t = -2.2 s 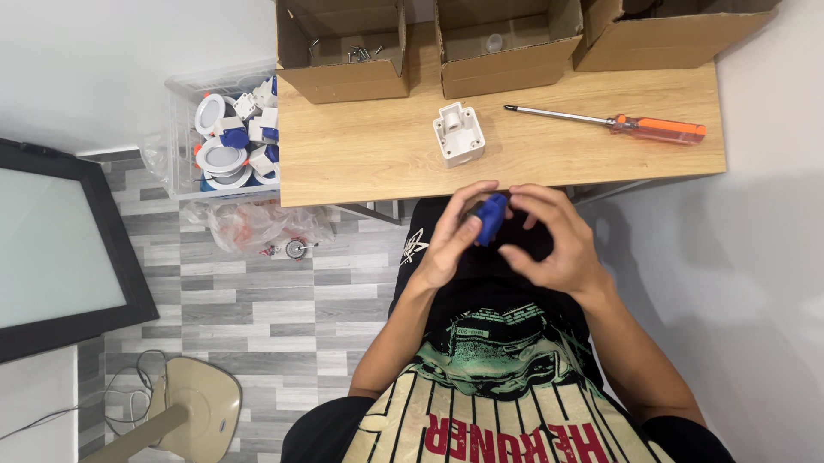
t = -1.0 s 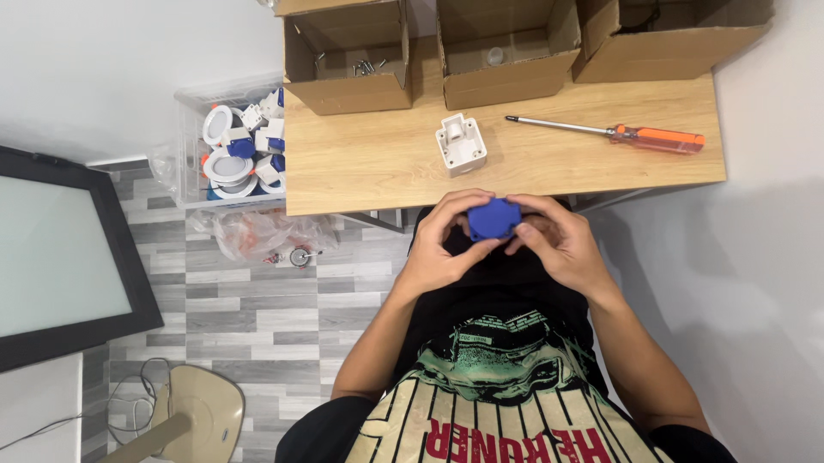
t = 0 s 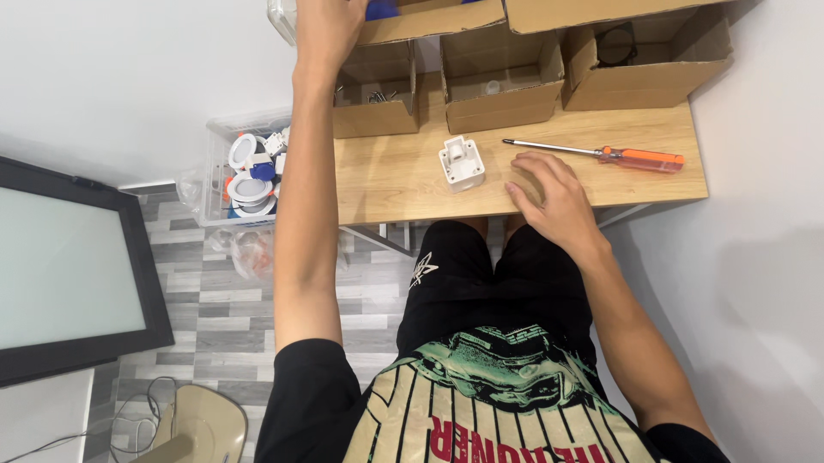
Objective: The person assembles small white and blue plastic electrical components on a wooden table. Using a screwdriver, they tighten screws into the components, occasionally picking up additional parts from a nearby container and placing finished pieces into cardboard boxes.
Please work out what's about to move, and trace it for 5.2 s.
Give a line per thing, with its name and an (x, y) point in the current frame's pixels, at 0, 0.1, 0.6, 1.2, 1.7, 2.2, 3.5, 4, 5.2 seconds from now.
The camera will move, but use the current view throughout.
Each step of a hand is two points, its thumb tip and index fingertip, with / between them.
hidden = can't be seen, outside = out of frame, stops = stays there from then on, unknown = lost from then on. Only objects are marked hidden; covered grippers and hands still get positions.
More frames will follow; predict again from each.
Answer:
blue plastic socket cover: (423, 91) (412, 78) (363, 14) stops
white plastic housing: (461, 163) (461, 163) (466, 160) (493, 170) (482, 163) (479, 161) (491, 172) (480, 170) (486, 164)
right hand: (509, 184)/(512, 164) (509, 184)/(511, 164) (508, 174)/(507, 153) (499, 197)/(496, 137) (486, 186)/(488, 140) (487, 191)/(494, 130) (484, 204)/(494, 144) (481, 213)/(491, 130) (488, 186)/(489, 139)

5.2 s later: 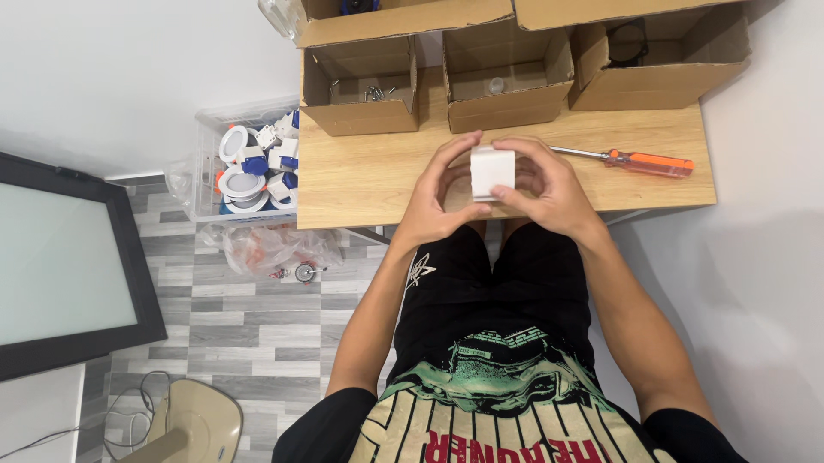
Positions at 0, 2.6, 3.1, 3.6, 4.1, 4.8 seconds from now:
white plastic housing: (492, 172) hidden hidden (535, 48) stops
white and blue socket assembly: (254, 161) (254, 161) (326, 67) (261, 131) (228, 163) (463, 210)
left hand: (495, 206)/(479, 138) (387, 62)/(393, 42) (339, 60)/(308, 57) (265, 134)/(244, 128) (239, 175)/(197, 160) (462, 229)/(467, 193)

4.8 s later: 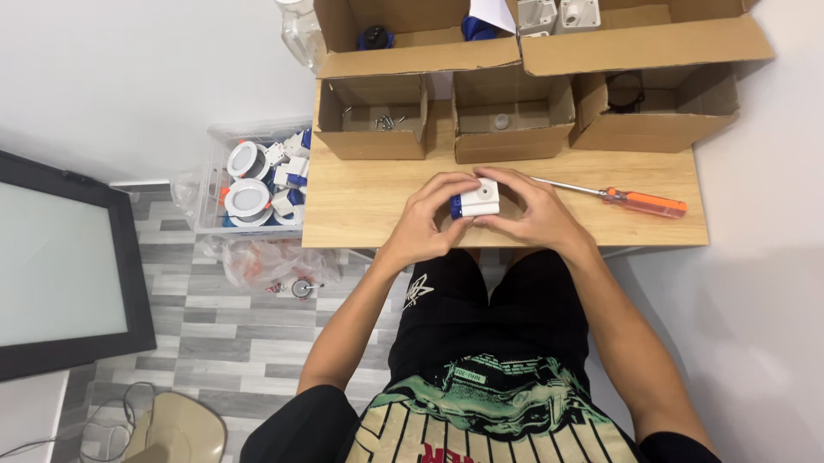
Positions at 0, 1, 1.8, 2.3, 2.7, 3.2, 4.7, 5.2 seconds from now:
white and blue socket assembly: (475, 199) (467, 205) (469, 202) (468, 201) (470, 205) (467, 201) (456, 215) (465, 217)
small round white plug: (485, 190) (478, 194) (477, 192) (478, 192) (483, 194) (475, 104) (462, 136) (462, 136)
orange-handled screwdriver: (612, 195) (612, 195) (612, 195) (612, 195) (612, 195) (612, 195) (599, 221) (580, 243)
left hand: (474, 217)/(481, 182) (488, 205)/(483, 186) (490, 204)/(494, 186) (489, 206)/(498, 184) (483, 200)/(495, 196) (487, 125)/(472, 121) (475, 246)/(459, 196) (489, 244)/(468, 197)
right hand: (477, 221)/(477, 169) (476, 224)/(477, 171) (473, 224)/(476, 169) (476, 223)/(478, 169) (472, 224)/(475, 170) (471, 225)/(476, 170) (658, 239)/(662, 230) (645, 258)/(648, 250)

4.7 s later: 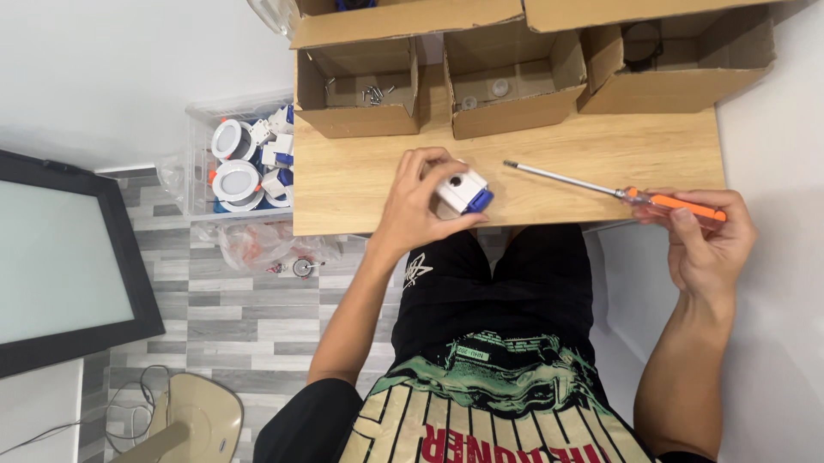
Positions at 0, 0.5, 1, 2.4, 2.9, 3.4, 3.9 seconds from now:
orange-handled screwdriver: (628, 194) (610, 224) (603, 234) stops
left hand: (483, 224)/(465, 171) (498, 221)/(475, 171) (500, 221)/(474, 170) (500, 219)/(474, 169) (476, 217)/(474, 171) stops
right hand: (679, 210)/(684, 200) (665, 231)/(667, 223) (650, 227)/(642, 238) (625, 244)/(631, 225) (633, 240)/(638, 222) stops

